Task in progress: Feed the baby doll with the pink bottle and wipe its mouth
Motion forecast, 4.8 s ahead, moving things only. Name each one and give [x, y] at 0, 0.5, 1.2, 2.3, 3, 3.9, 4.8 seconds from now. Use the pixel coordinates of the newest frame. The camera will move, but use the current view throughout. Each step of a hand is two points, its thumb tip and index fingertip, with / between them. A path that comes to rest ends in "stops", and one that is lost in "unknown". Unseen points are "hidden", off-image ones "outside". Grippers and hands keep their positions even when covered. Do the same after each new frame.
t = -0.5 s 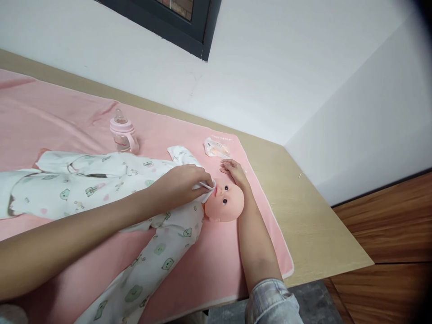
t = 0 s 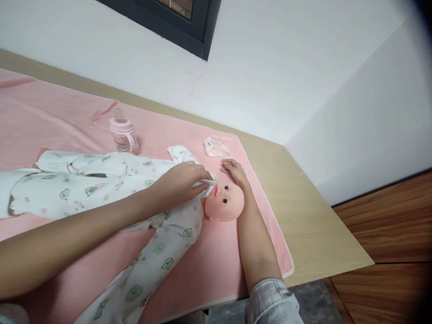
white wipe: [209, 184] [211, 181] [212, 187] [188, 147] [202, 163] [213, 143] [220, 148]
left hand: [206, 183]/[210, 186] [205, 178]/[213, 181] [205, 183]/[214, 188] [178, 149]/[188, 156] [145, 126]/[158, 121] [105, 117]/[98, 104] [119, 139]/[124, 113]
right hand: [225, 163]/[223, 161] [225, 163]/[222, 161] [225, 163]/[223, 161] [203, 158]/[193, 164] [204, 164]/[200, 167] [213, 148]/[215, 137] [241, 166]/[246, 160]

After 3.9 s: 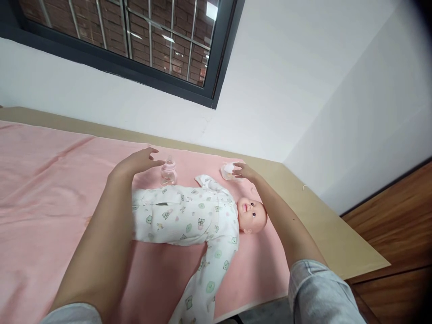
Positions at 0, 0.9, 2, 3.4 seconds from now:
pink baby bottle: [169, 171] [169, 170] [169, 171] [228, 184]
clear bottle cap: [254, 190] [254, 190] [256, 191] [246, 177]
left hand: [167, 161]/[157, 153] [171, 175]/[171, 156] [174, 174]/[170, 163] [233, 196]/[235, 163]
right hand: [233, 173]/[232, 164] [255, 185]/[258, 179] [253, 193]/[260, 184] [232, 197]/[242, 162]

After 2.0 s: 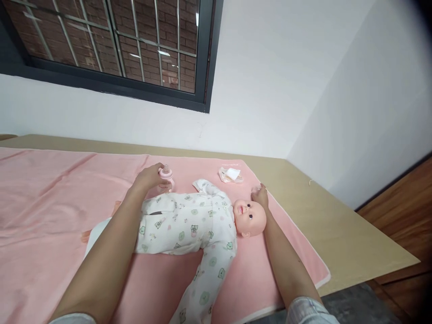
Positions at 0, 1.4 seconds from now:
pink baby bottle: [165, 179] [214, 188]
clear bottle cap: [256, 191] [226, 180]
left hand: [168, 182]/[165, 171] [220, 200]/[221, 165]
right hand: [254, 193]/[261, 183] [216, 202]/[224, 163]

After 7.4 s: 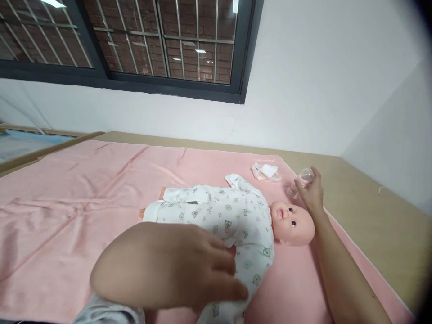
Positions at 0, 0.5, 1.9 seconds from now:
pink baby bottle: [295, 187] [301, 170] [205, 169]
clear bottle cap: [306, 176] [321, 159] [313, 174]
left hand: [213, 276]/[246, 285] [245, 210]/[265, 177] [205, 173]/[208, 161]
right hand: [295, 180]/[311, 167] [304, 165]/[329, 149] [302, 176]/[320, 165]

